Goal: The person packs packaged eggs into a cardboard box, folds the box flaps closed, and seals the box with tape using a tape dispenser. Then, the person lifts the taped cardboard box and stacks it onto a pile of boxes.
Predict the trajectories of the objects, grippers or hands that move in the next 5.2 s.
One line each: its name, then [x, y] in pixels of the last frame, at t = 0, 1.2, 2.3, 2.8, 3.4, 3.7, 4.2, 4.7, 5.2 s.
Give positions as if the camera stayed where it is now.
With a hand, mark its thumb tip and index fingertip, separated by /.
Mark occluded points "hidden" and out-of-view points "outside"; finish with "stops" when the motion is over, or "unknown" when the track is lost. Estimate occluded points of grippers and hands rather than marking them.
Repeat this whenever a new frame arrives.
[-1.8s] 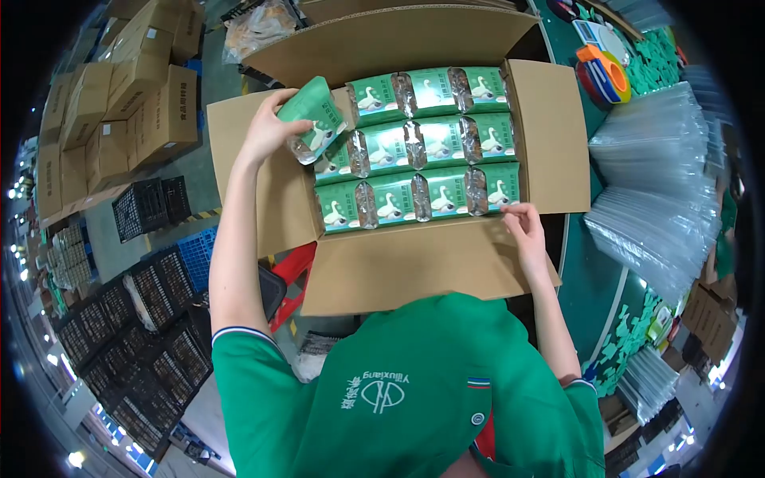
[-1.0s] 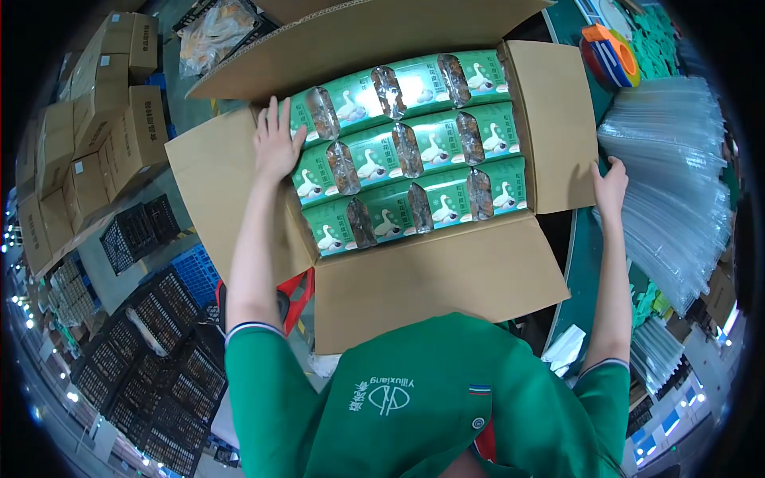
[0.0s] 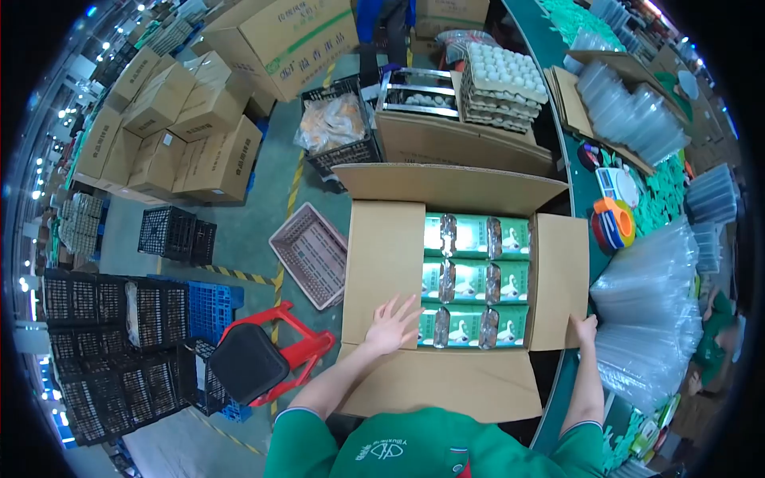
left hand: [418, 330]/[423, 307] [368, 392]/[376, 367] [409, 298]/[392, 275] [422, 306]/[425, 265] [421, 306]/[426, 265] [424, 300]/[427, 260] [488, 262]/[477, 236] stops
right hand: [575, 315]/[589, 315] [468, 353]/[471, 345] [505, 301]/[515, 273] [507, 299]/[528, 274] [519, 312]/[533, 317] [511, 322]/[529, 321] [574, 251]/[586, 246] [602, 216]/[619, 218] [596, 225]/[612, 223]

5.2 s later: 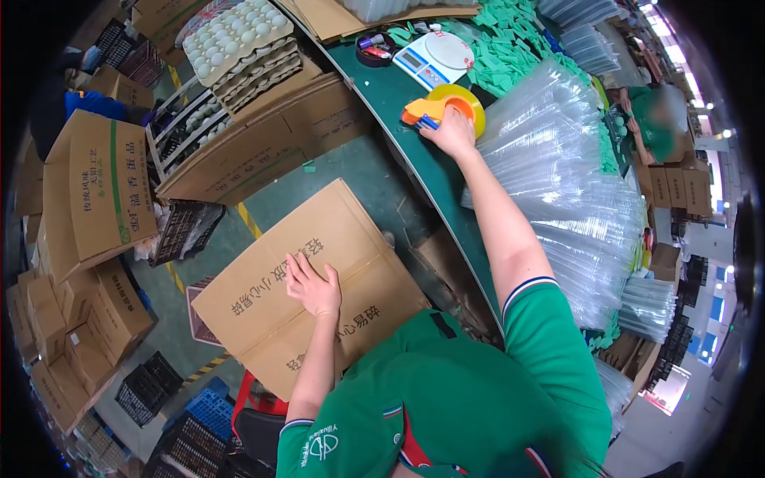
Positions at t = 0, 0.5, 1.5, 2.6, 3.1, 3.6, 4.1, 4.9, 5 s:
brown cardboard box of egg packs: [311, 290] [310, 293] [306, 288] [306, 288] [306, 288] [306, 288] [305, 298] [296, 312] [297, 310]
orange and blue tape dispenser: [445, 112] [454, 91] [307, 315] [295, 325] [296, 319] [297, 329] [294, 329] [391, 259] [416, 244]
left hand: [326, 268]/[300, 255] [326, 267]/[299, 256] [283, 325]/[283, 311] [204, 391]/[206, 389] [227, 356]/[228, 354] [204, 384]/[208, 386] [240, 335]/[237, 331] [255, 320]/[232, 314] [255, 320]/[232, 313]
right hand: [424, 130]/[446, 111] [439, 90]/[452, 89] [294, 326]/[302, 306] [280, 340]/[299, 316] [281, 334]/[300, 312] [280, 342]/[304, 320] [277, 342]/[302, 320] [372, 272]/[396, 245] [395, 255]/[419, 232]

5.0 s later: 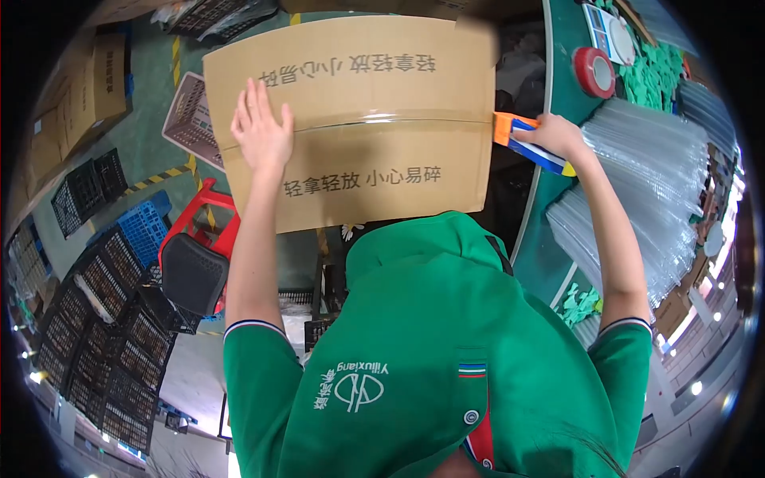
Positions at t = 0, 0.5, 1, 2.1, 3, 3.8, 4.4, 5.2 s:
brown cardboard box of egg packs: [356, 119] [364, 119] [382, 124] [368, 127] [407, 99] [351, 115] [357, 84] [342, 100]
orange and blue tape dispenser: [532, 141] [531, 138] [528, 138] [478, 160] [616, 76] [607, 72] stops
left hand: [286, 107]/[260, 83] [465, 79]/[463, 42] [495, 59]/[491, 37] [480, 97]/[480, 81] [475, 124]/[493, 101] [331, 159]/[327, 128] [306, 268]/[305, 259] [184, 263]/[167, 257]
right hand: [515, 134]/[539, 134] [521, 133]/[538, 128] [521, 135]/[541, 135] [459, 166]/[472, 159] [601, 64]/[618, 78] [475, 167]/[480, 170] [467, 183]/[485, 176] [298, 211]/[310, 193]

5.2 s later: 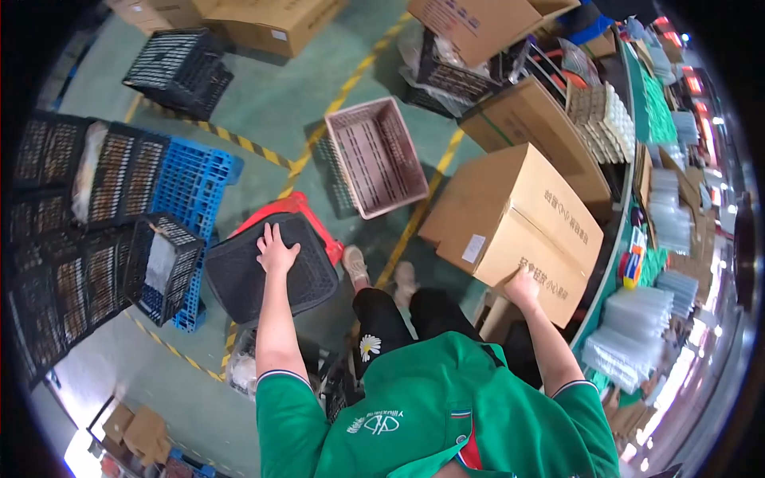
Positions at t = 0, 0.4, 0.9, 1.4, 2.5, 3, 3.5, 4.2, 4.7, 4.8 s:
brown cardboard box of egg packs: [526, 227] [525, 228] [538, 235] [542, 239] [530, 245] [540, 243] [532, 240] [507, 254] [516, 263] [518, 257]
red stool with black seat: [273, 263] [274, 264] [277, 267] [283, 238] hidden hidden hidden hidden hidden hidden
left hand: [297, 248]/[277, 225] [299, 248]/[281, 221] [289, 269]/[272, 239] [345, 212]/[335, 197] [488, 138]/[477, 137] [528, 164]/[514, 155] [547, 159]/[539, 153] [506, 159]/[504, 167] [527, 159]/[524, 165] [539, 156]/[535, 156]
right hand: [513, 279]/[524, 272] [511, 279]/[525, 273] [513, 283]/[521, 275] [516, 288]/[522, 277] [549, 298]/[554, 306] [563, 310]/[560, 315] [546, 334]/[534, 339] [532, 351]/[523, 346] [512, 357]/[506, 349] [499, 353]/[495, 342]

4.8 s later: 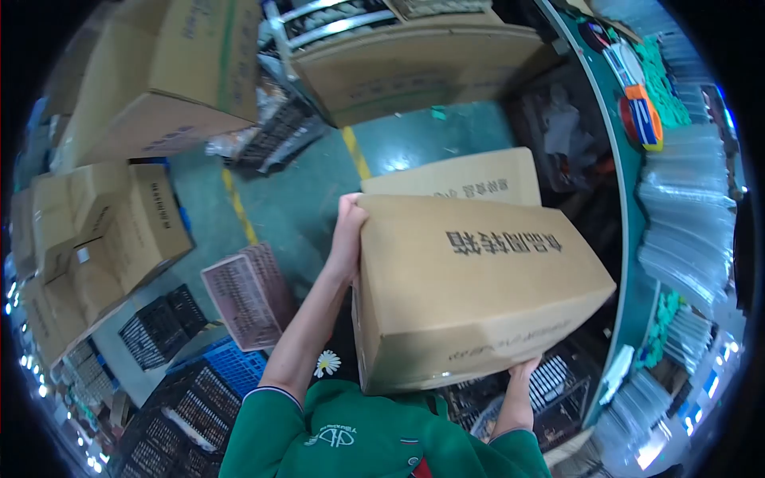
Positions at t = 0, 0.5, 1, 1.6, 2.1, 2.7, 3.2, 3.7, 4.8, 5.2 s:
brown cardboard box of egg packs: [472, 289] [399, 312] [226, 355] [173, 368] [118, 323] [102, 293] [105, 276] [121, 264] [132, 265] [124, 267]
left hand: [366, 208]/[368, 201] [194, 337]/[185, 312] [158, 440]/[149, 427] outside/[185, 477] [126, 461]/[125, 451] [91, 430]/[89, 421] [71, 371]/[70, 362] [80, 303]/[82, 296] [108, 301]/[104, 301] [121, 319]/[120, 334]
right hand: [538, 345]/[531, 333] [519, 331]/[509, 316] [371, 245]/[351, 234] [178, 228]/[176, 234] [142, 188]/[141, 200] [138, 177]/[135, 189] [164, 196]/[161, 196] [175, 232]/[171, 228] [188, 257]/[191, 262] [140, 240]/[150, 235]

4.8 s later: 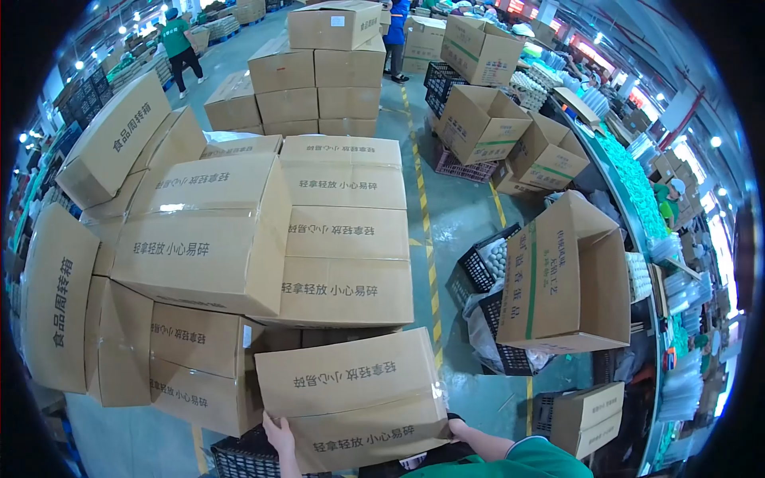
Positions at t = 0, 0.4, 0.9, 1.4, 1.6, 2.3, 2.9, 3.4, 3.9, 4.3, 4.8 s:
brown cardboard box of egg packs: [353, 400] [353, 401] [338, 394] [320, 381] [322, 380] [326, 380] [330, 381] [330, 381] hidden hidden hidden
left hand: [282, 420]/[263, 411] [289, 449]/[271, 464] [283, 449]/[280, 451] [270, 429]/[259, 436] [274, 430]/[261, 437] [317, 439]/[300, 438] [363, 416]/[351, 406] [485, 373]/[482, 358] unknown
right hand: [443, 423]/[438, 427] [432, 393]/[437, 392] [425, 397]/[433, 390] [402, 393]/[415, 388] [404, 394]/[418, 389] outside unknown

